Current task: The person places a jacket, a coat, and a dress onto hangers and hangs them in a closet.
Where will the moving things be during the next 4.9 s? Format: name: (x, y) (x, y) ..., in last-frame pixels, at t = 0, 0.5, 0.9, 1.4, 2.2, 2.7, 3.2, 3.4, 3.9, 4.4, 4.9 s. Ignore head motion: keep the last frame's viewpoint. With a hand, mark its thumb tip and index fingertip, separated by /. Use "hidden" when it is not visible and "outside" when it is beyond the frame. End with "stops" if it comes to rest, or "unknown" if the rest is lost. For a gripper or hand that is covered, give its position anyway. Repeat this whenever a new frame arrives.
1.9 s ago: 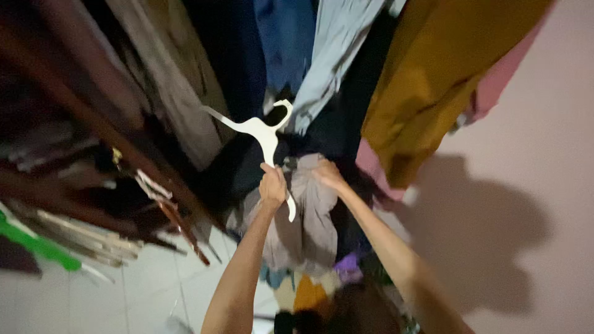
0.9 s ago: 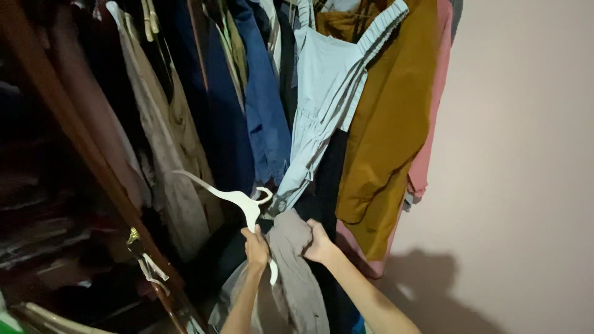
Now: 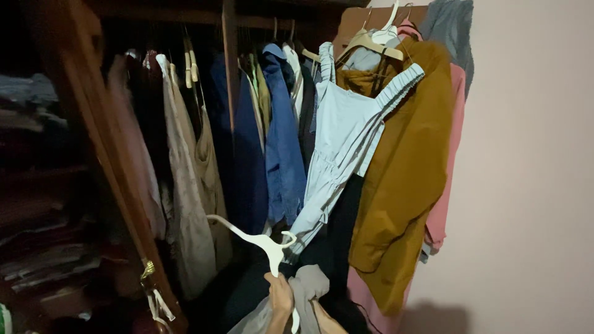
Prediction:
white plastic hanger: (269, 246) (256, 229) (249, 259) (288, 278) (285, 284) (318, 305) outside outside (368, 215) (327, 149) (287, 186)
grey puffer jacket: (297, 302) (301, 317) outside outside outside outside outside outside (375, 312) (323, 255) (319, 280)
left hand: (280, 274)/(276, 277) (283, 262)/(272, 260) (280, 292)/(268, 285) (314, 326)/(305, 305) (311, 316)/(309, 304) outside (317, 318)/(338, 283) (311, 325)/(327, 297) (279, 226)/(272, 218) (283, 162)/(274, 127) (263, 211)/(250, 203)
right hand: (307, 289)/(302, 283) (314, 320)/(308, 312) (320, 307)/(313, 298) (316, 301)/(311, 291) (326, 331)/(317, 312) outside outside outside (459, 275)/(471, 276) (392, 191)/(403, 178) (353, 215)/(354, 190)

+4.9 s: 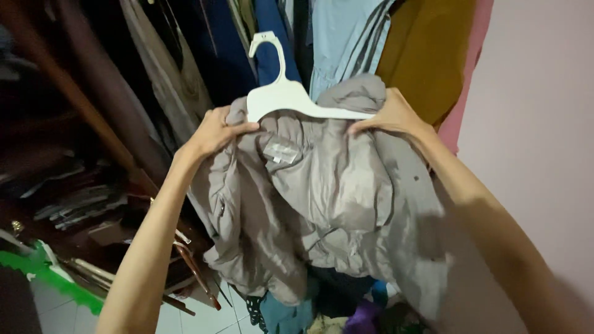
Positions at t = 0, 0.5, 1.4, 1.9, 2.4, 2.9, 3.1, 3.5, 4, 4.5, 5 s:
white plastic hanger: (280, 97) (298, 119) (218, 0) outside (360, 5) (378, 25) (347, 37) (339, 62) (307, 85) (300, 89) (298, 95)
grey puffer jacket: (320, 195) (323, 178) (291, 137) (345, 161) (367, 182) (362, 172) (348, 174) (335, 197) (316, 203) (314, 204) (316, 209)
left hand: (256, 127)/(243, 120) (268, 142)/(254, 135) (196, 46)/(165, 31) (237, 21)/outside (333, 34)/outside (351, 51)/(318, 19) (329, 61)/(292, 29) (323, 132)/(308, 46) (284, 116)/(286, 102) (277, 105)/(272, 100) (271, 109)/(274, 107)
right hand: (357, 127)/(359, 99) (385, 50)/(406, 50) (417, 78)/(424, 18) (463, 140)/(511, 100) (378, 102)/(378, 67) (306, 171)/(309, 136) (336, 141)/(331, 128) (351, 105)/(345, 101) (351, 188)/(333, 146) (353, 160)/(333, 162) (340, 165)/(328, 156)

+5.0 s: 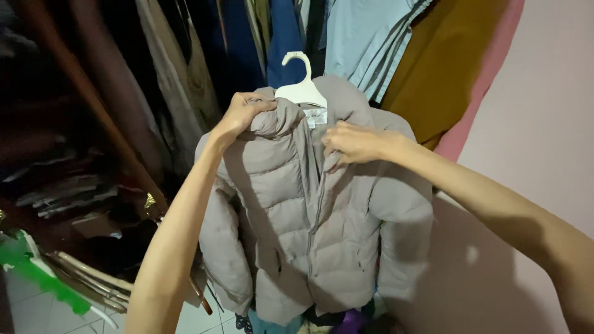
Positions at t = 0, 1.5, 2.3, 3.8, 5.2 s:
white plastic hanger: (301, 93) (317, 116) (322, 126) (327, 130) outside
grey puffer jacket: (314, 209) (312, 218) (312, 224) (316, 226) (381, 111)
left hand: (272, 105)/(276, 104) (279, 144)/(289, 150) (297, 168)/(293, 149) (300, 165)/(298, 148) (316, 30)/(317, 12)
right hand: (340, 166)/(328, 157) (293, 173)/(321, 169) (312, 174)/(315, 158) (310, 177)/(312, 155) (470, 64)/(470, 78)

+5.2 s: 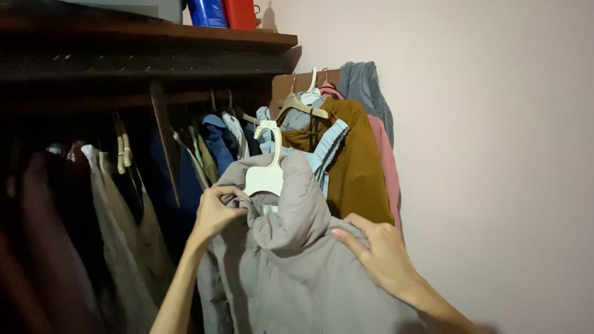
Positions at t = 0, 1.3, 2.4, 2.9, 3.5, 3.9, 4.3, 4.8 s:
white plastic hanger: (265, 179) (285, 134) (376, 153) (502, 156) (400, 91) (367, 93) (376, 98) (378, 109)
grey puffer jacket: (297, 264) (312, 252) (395, 255) (525, 268) (481, 209) (433, 194) (451, 186) (450, 230)
mustard yellow jacket: (357, 167) (357, 167) (357, 167) (357, 167) (330, 214) (292, 219) (329, 220) (338, 246)
left hand: (244, 211)/(243, 199) (263, 218)/(253, 192) (248, 189)/(257, 195) (382, 166)/(386, 135) (343, 170)/(338, 152) (334, 169)/(333, 151) (361, 177)/(352, 162) (377, 180)/(385, 153)
right hand: (335, 231)/(343, 236) (332, 160)/(335, 169) (493, 190)/(495, 197) (516, 118)/(529, 120) (508, 67)/(528, 68) (448, 54)/(460, 55) (460, 37)/(448, 37) (452, 90)/(464, 98)

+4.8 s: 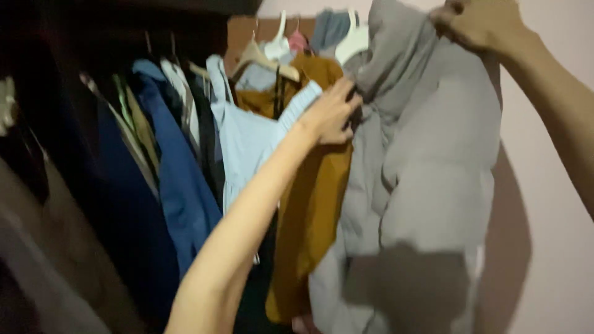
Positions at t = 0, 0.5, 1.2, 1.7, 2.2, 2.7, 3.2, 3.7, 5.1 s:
white plastic hanger: (353, 43) (323, 74) hidden hidden hidden hidden hidden hidden hidden
grey puffer jacket: (422, 176) outside stops
mustard yellow jacket: (311, 199) (230, 295) stops
left hand: (349, 129)/(358, 98) (308, 141)/(296, 99) (192, 261)/(167, 235) outside outside outside outside outside outside

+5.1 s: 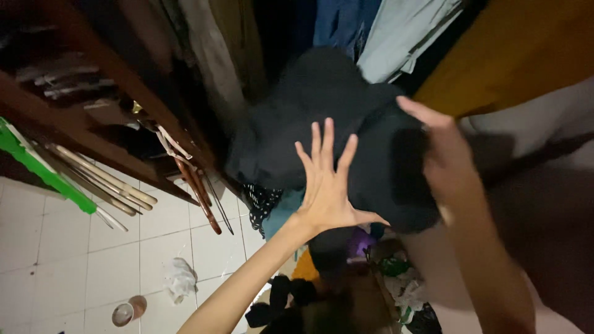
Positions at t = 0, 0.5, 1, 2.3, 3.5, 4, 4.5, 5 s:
black coat: (334, 144) (422, 159) (314, 180) (303, 176) (303, 176) (303, 176) (303, 176) (310, 174)
white plastic hanger: hidden hidden hidden (24, 163) (26, 164) (73, 223) (322, 179) (369, 125)
green plastic hanger: (45, 169) (45, 169) (45, 169) (28, 150) (32, 156) (56, 164) stops
left hand: (385, 220)/(351, 133) (438, 247)/(490, 88) (263, 125)/(249, 124) (100, 178)/(58, 170) (59, 182)/(52, 189) (78, 198)/(36, 182) (308, 210)/(300, 197) (293, 157)/(280, 166)
right hand: (423, 155)/(409, 114) (522, 70)/(528, 37) (303, 116)/(308, 103) (167, 192)/(163, 179) (109, 194)/(117, 195) (208, 237)/(217, 240) (365, 187)/(368, 183) (375, 123)/(370, 139)

